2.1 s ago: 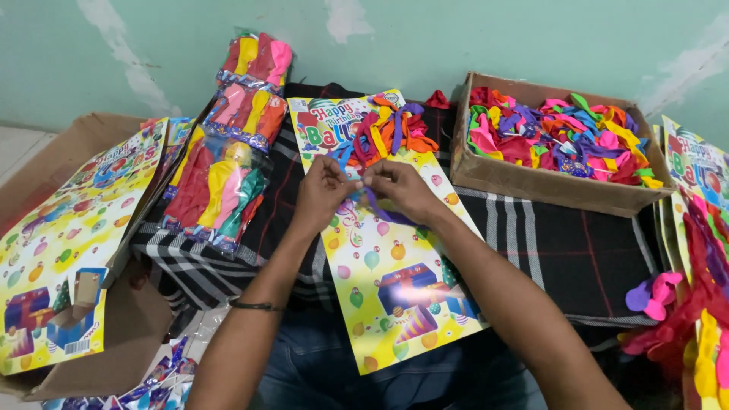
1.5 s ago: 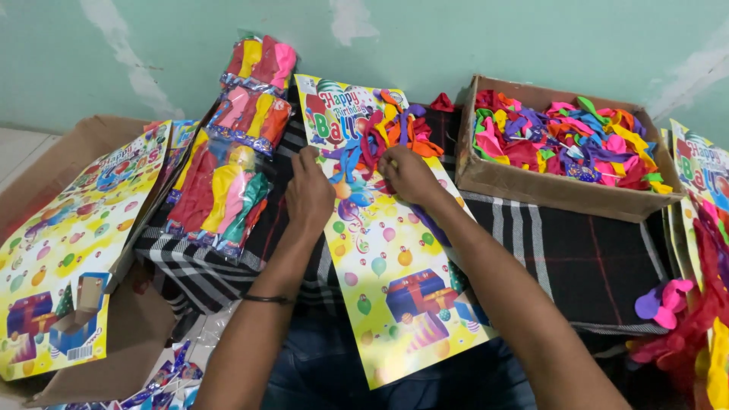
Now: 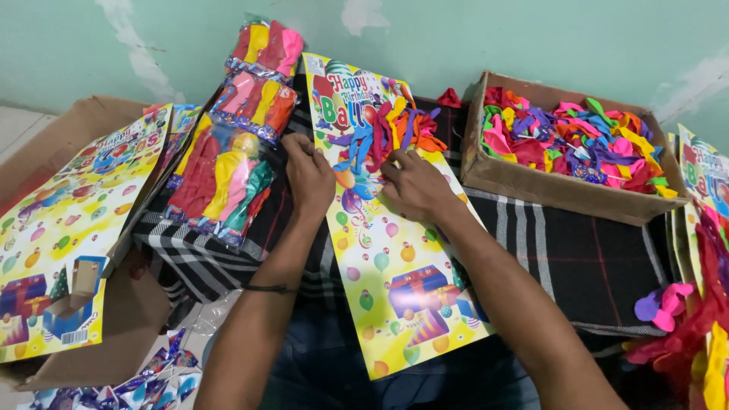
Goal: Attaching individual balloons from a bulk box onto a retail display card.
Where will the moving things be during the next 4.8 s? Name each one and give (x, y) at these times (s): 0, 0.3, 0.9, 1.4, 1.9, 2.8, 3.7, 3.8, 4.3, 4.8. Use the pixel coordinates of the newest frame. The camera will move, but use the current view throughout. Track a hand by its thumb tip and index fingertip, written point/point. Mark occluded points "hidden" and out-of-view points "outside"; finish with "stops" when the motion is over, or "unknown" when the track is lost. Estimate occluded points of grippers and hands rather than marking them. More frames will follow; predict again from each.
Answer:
purple balloon: hidden (441, 226) (441, 228) (441, 229) (440, 227) (440, 224) (439, 228) (429, 210) (406, 134) (384, 127)
left hand: (316, 153)/(307, 141) (315, 153)/(306, 143) (315, 152)/(306, 143) (314, 151)/(305, 143) (316, 151)/(306, 144) (315, 153)/(307, 146) (314, 153)/(306, 145) (316, 156)/(309, 147) (317, 168)/(313, 148) (324, 170)/(321, 160)
right hand: (388, 186)/(382, 175) (398, 182)/(388, 165) (386, 182)/(376, 176) (397, 181)/(385, 169) (384, 183)/(387, 177) (400, 181)/(387, 170) (388, 185)/(381, 173) (406, 173)/(394, 157) (419, 137)/(422, 122) (392, 190)/(383, 164)

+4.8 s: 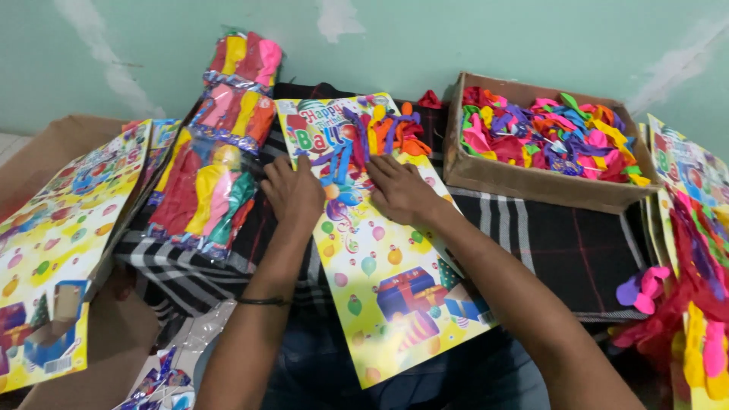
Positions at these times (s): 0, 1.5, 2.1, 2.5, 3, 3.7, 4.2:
purple balloon: hidden (487, 171) (449, 226) (441, 225) (439, 226) (378, 211) (429, 214)
left hand: (308, 176)/(304, 166) (427, 180)/(430, 168) (355, 191)/(354, 190) (353, 192)/(351, 183) (352, 194)/(353, 181) (357, 191)/(329, 182) (301, 170)/(292, 152)
right hand: (376, 192)/(366, 167) (548, 167)/(540, 164) (362, 203)/(361, 188) (362, 197)/(358, 182) (359, 194)/(358, 184) (363, 192)/(357, 185) (398, 163)/(396, 161)

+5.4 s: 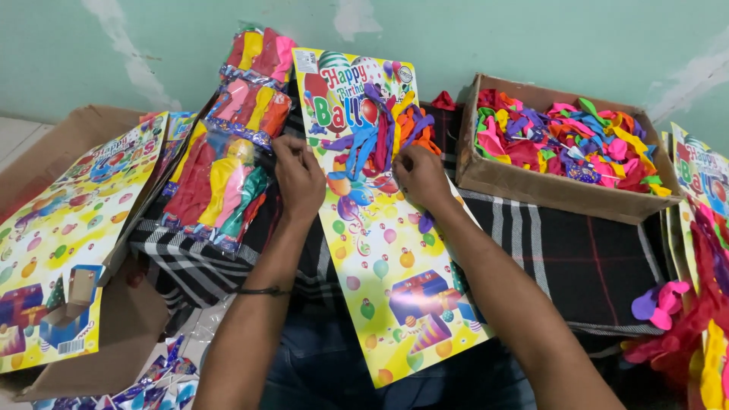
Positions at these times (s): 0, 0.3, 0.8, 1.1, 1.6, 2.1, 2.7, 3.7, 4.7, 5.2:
left hand: (307, 148)/(302, 145) (305, 147)/(299, 145) (302, 151)/(296, 143) (300, 153)/(292, 145) (301, 161)/(295, 142) (303, 162)/(297, 142) (305, 162)/(300, 143) (304, 158)/(296, 140) (297, 150)/(287, 143) (297, 150)/(287, 145)
right hand: (395, 167)/(396, 161) (398, 175)/(395, 168) (412, 176)/(401, 168) (399, 173)/(393, 162) (404, 166)/(402, 164) (394, 179)/(395, 173) (386, 157)/(385, 155) (396, 167)/(395, 163) (394, 173)/(393, 167) (383, 180)/(394, 175)

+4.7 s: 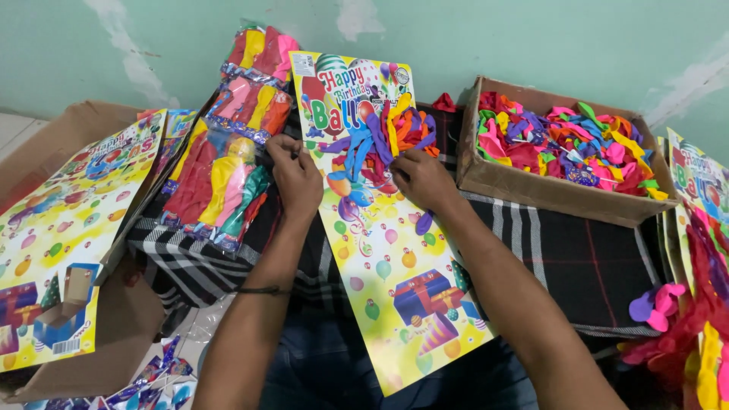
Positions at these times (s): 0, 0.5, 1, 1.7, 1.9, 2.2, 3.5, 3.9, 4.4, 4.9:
yellow Happy Birthday balloon display card: (387, 223) (388, 223) (388, 224) (388, 224) (388, 223) (389, 224) (393, 233) stops
purple balloon: (425, 221) (424, 226) (432, 217) (433, 219) (432, 220) (432, 222) (376, 133) stops
left hand: (299, 150)/(289, 143) (299, 150)/(289, 145) (297, 151)/(286, 146) (298, 151)/(287, 146) (297, 151)/(287, 146) (298, 150)/(288, 146) (322, 168)/(319, 162) (330, 163)/(327, 152) (597, 145)/(605, 136) (628, 119)/(632, 118)
right hand: (394, 175)/(393, 168) (384, 181)/(395, 176) (415, 174)/(395, 161) (413, 170)/(393, 162) (412, 174)/(393, 162) (402, 175)/(393, 165) (397, 195)/(397, 169) (449, 190)/(433, 168) (608, 165)/(607, 157) (650, 121)/(650, 121)

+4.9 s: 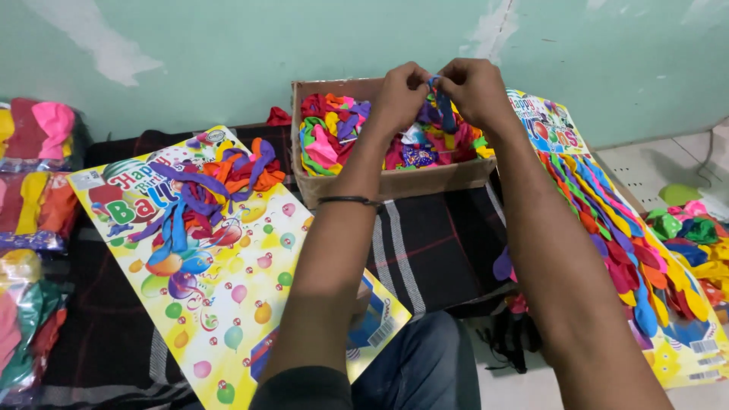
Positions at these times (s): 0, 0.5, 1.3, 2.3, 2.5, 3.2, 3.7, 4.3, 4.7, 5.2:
yellow Happy Birthday balloon display card: (233, 271) (233, 271) (233, 271) (233, 271) (233, 271) (233, 271) (256, 280) (243, 271) stops
light blue balloon: (444, 107) (388, 137) (271, 264) (231, 246) (247, 254) (244, 253) (319, 233) (327, 250) stops
left hand: (423, 87)/(427, 85) (332, 137)/(335, 121) (219, 255)/(215, 241) (200, 247)/(198, 237) (199, 247)/(202, 237) (200, 246)/(191, 234) (127, 242)/(89, 234) (94, 243)/(82, 231) (88, 245)/(73, 240) (89, 248)/(72, 244)
right hand: (441, 84)/(443, 84) (389, 131)/(381, 128) (223, 244)/(218, 237) (207, 248)/(198, 243) (210, 242)/(203, 234) (207, 247)/(200, 243) (254, 182)/(251, 178) (250, 198)/(244, 193) (249, 198)/(246, 192) (247, 224)/(251, 214)

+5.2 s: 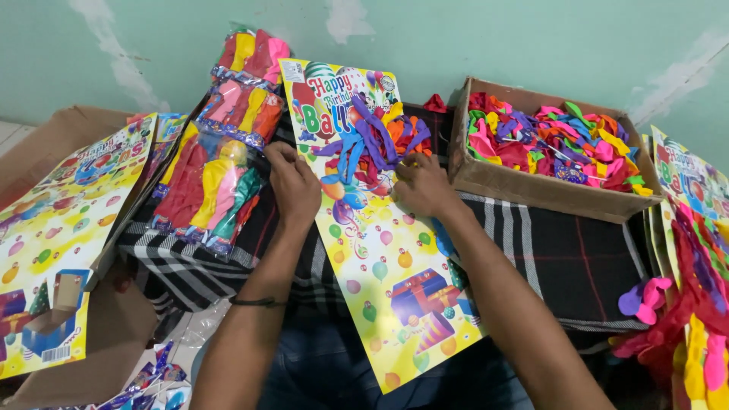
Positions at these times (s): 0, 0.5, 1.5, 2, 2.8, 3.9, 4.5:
yellow Happy Birthday balloon display card: (379, 224) (380, 225) (380, 224) (384, 229) (385, 234) (397, 229) (397, 229)
light blue balloon: (441, 235) (441, 231) (442, 232) (390, 131) stops
left hand: (298, 159)/(291, 151) (297, 158)/(291, 150) (294, 155)/(288, 152) (299, 160)/(298, 154) (310, 174)/(306, 166) (566, 155)/(568, 155) (560, 114)/(563, 112)
right hand: (397, 185)/(397, 179) (408, 178)/(401, 174) (410, 174)/(401, 168) (427, 166)/(422, 152) (405, 187)/(399, 164) (590, 173)/(584, 167) (623, 99)/(614, 97)

